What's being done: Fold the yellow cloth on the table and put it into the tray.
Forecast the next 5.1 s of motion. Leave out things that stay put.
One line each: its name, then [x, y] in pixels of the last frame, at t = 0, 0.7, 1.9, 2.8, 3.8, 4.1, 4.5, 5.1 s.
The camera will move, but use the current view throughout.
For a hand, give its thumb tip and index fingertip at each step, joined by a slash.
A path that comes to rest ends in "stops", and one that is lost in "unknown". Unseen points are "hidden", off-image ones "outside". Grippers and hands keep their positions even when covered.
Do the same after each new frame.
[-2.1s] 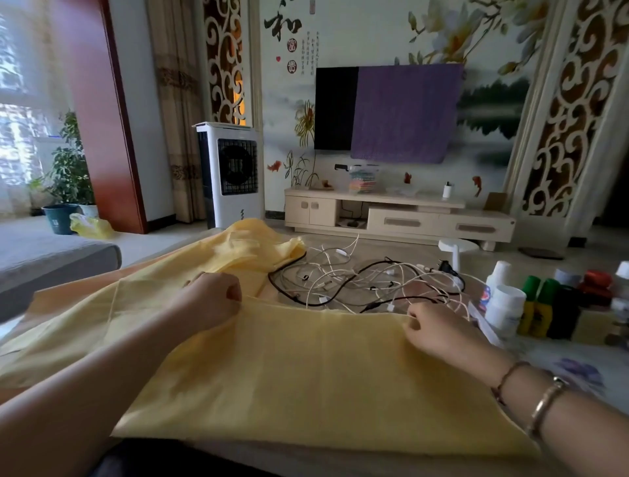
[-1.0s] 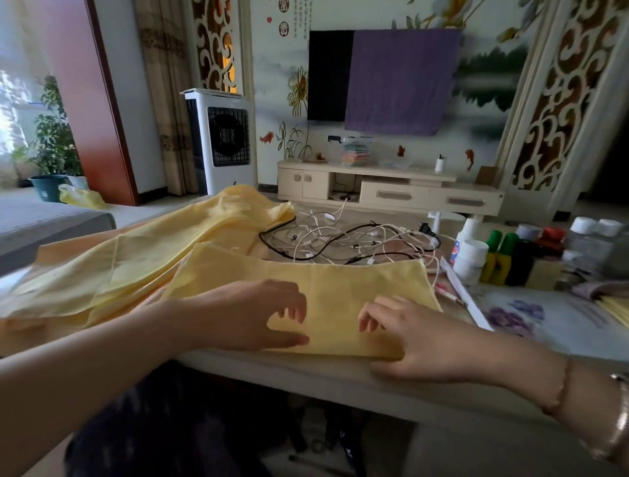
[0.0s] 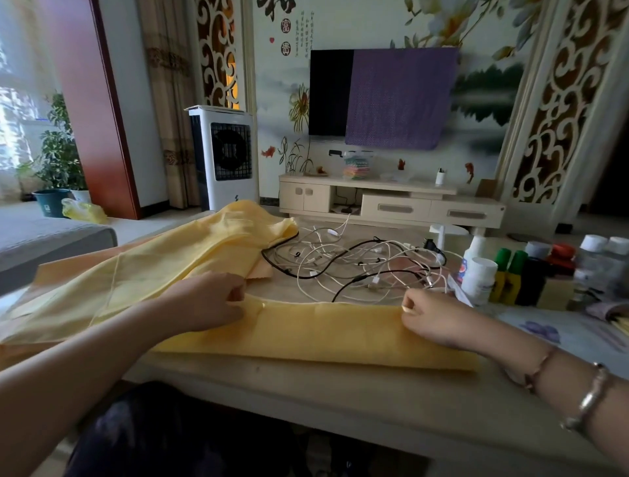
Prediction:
yellow satin cloth: [319, 332] [339, 328] [353, 343] [323, 333] [415, 348] [414, 339] [420, 340] [554, 302]
left hand: [242, 308]/[241, 306] [321, 318]/[333, 308] [359, 293]/[365, 308] [275, 307]/[243, 285] [419, 300]/[396, 286] [398, 304]/[402, 296] [407, 356]/[409, 321] [512, 277]/[534, 284]
right hand: [400, 313]/[405, 316] [388, 316]/[397, 303] [376, 292]/[378, 301] [352, 336]/[349, 307] [432, 275]/[420, 294] [421, 328]/[428, 306] [424, 338]/[439, 310] [549, 247]/[539, 252]

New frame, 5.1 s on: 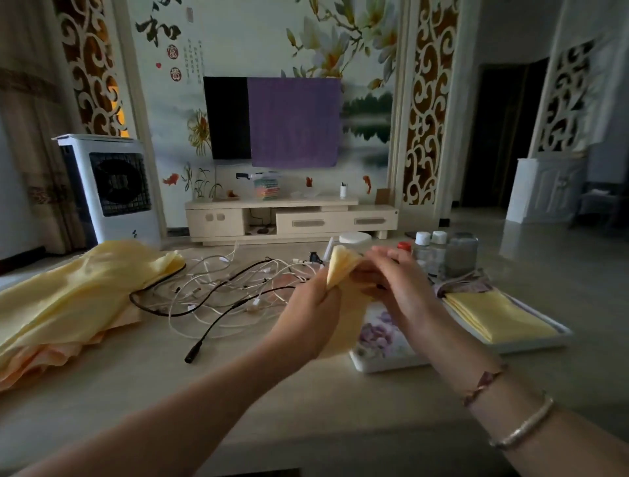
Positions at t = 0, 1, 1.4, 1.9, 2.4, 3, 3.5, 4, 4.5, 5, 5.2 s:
yellow satin cloth: [347, 300] [491, 319] [488, 314] [485, 300] stops
yellow satin cloth: [54, 300] [54, 300] [54, 300] [54, 300] [54, 300] outside outside [210, 307] [218, 322] [224, 335] [242, 326]
left hand: [333, 282]/[351, 285] [466, 298]/[461, 303] [454, 298]/[456, 303] [387, 284]/[385, 294] [79, 321]/[76, 323] [46, 341]/[49, 332] [82, 305]/[101, 305] [166, 319]/[177, 293] [239, 356]/[237, 325] [232, 355]/[233, 324] [241, 328]/[242, 291]
right hand: [359, 251]/[363, 255] [514, 288]/[512, 294] [510, 275]/[513, 285] [438, 268]/[441, 271] [192, 309]/[190, 320] [109, 331]/[107, 335] [113, 293]/[100, 315] [283, 254]/[282, 252] [260, 365]/[258, 329] [285, 295]/[287, 294] [316, 277]/[323, 275]

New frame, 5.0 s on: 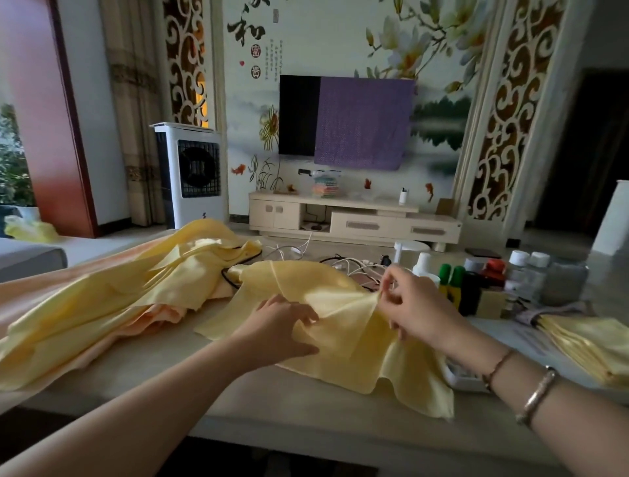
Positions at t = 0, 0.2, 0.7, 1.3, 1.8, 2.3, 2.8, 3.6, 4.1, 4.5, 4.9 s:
yellow satin cloth: [339, 325] [349, 319] [369, 328] [342, 338] [335, 316] [319, 250] [326, 288] [315, 283] [328, 300] [328, 306] [319, 294]
left hand: [320, 344]/[321, 314] [328, 320]/[332, 285] [327, 287]/[339, 281] [278, 322]/[294, 312] [278, 310]/[275, 294] [259, 204]/[273, 189] [238, 251]/[263, 234] [264, 238]/[277, 221] [247, 267]/[262, 247] [260, 305]/[278, 266] [363, 361]/[377, 335]
right hand: [377, 295]/[382, 295] [414, 282]/[422, 282] [441, 251]/[435, 256] [394, 304]/[393, 304] [379, 282]/[377, 295] [366, 188]/[350, 183] [378, 247]/[360, 246] [359, 234]/[352, 225] [378, 267]/[376, 253] [374, 337]/[376, 331] [395, 361]/[396, 353]

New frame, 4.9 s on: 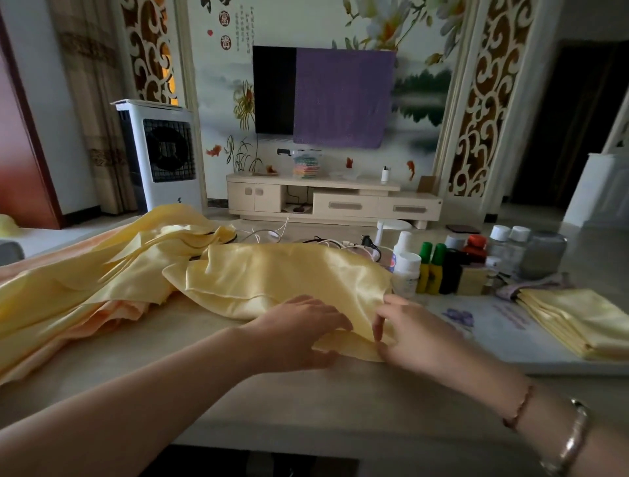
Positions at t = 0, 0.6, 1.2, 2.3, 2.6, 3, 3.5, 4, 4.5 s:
yellow satin cloth: [295, 280] [294, 284] [294, 284] [282, 279] [271, 283] [262, 297] [267, 293] [252, 310] [249, 340]
left hand: [342, 349]/[356, 321] [363, 352]/[363, 333] [365, 345]/[362, 343] [196, 268]/[208, 268] [174, 273]/[184, 259] [148, 297]/[149, 298] [160, 263]/[161, 250] [137, 337]/[145, 323] [142, 351]/[144, 339]
right hand: [375, 346]/[376, 339] [381, 351]/[377, 343] [372, 345]/[373, 341] [349, 300]/[336, 306] [336, 303]/[318, 306] [329, 326]/[315, 326] [328, 330]/[322, 313] [351, 328]/[332, 326] [310, 365]/[306, 353]

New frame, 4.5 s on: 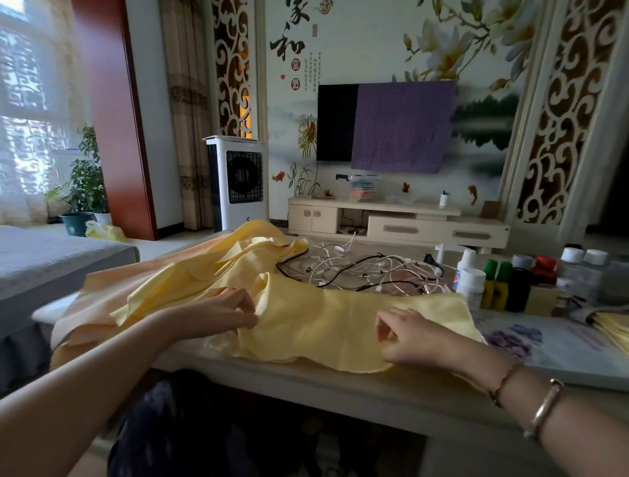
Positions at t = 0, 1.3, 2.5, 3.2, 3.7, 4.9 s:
yellow satin cloth: [334, 325] [322, 332] [315, 326] [353, 321] [354, 317] [354, 338]
left hand: [258, 322]/[255, 316] [278, 269]/[265, 286] [239, 315]/[249, 283] [322, 364]/[335, 344] [320, 357]/[317, 331] [290, 307]/[294, 304]
right hand: [384, 350]/[380, 341] [342, 317]/[346, 310] [329, 330]/[340, 311] [420, 353]/[397, 342] [434, 317]/[436, 328] [433, 319]/[433, 313]

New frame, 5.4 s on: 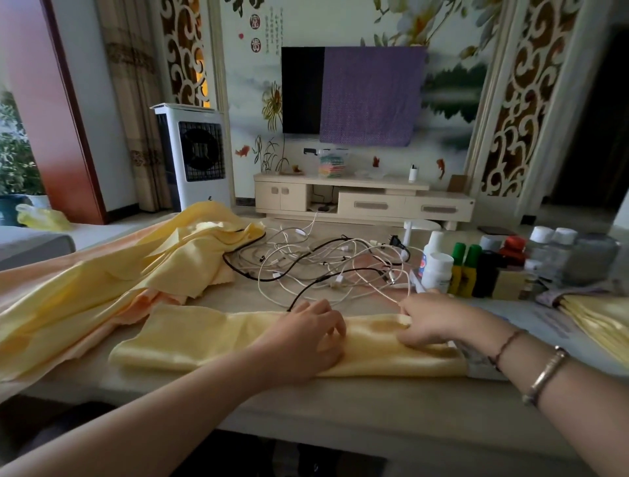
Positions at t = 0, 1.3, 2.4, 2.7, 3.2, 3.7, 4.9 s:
yellow satin cloth: [265, 334] [290, 347] [261, 340] [276, 326] [340, 346] [354, 340] [606, 305]
left hand: [344, 345]/[348, 331] [301, 300]/[295, 306] [210, 315]/[192, 309] [259, 269]/[250, 259] [324, 297]/[334, 288] [359, 353]/[350, 312] [594, 278]/[562, 275]
right hand: [395, 332]/[403, 321] [314, 284]/[310, 311] [283, 341]/[296, 312] [279, 350]/[296, 316] [349, 317]/[364, 305] [368, 322]/[383, 308] outside

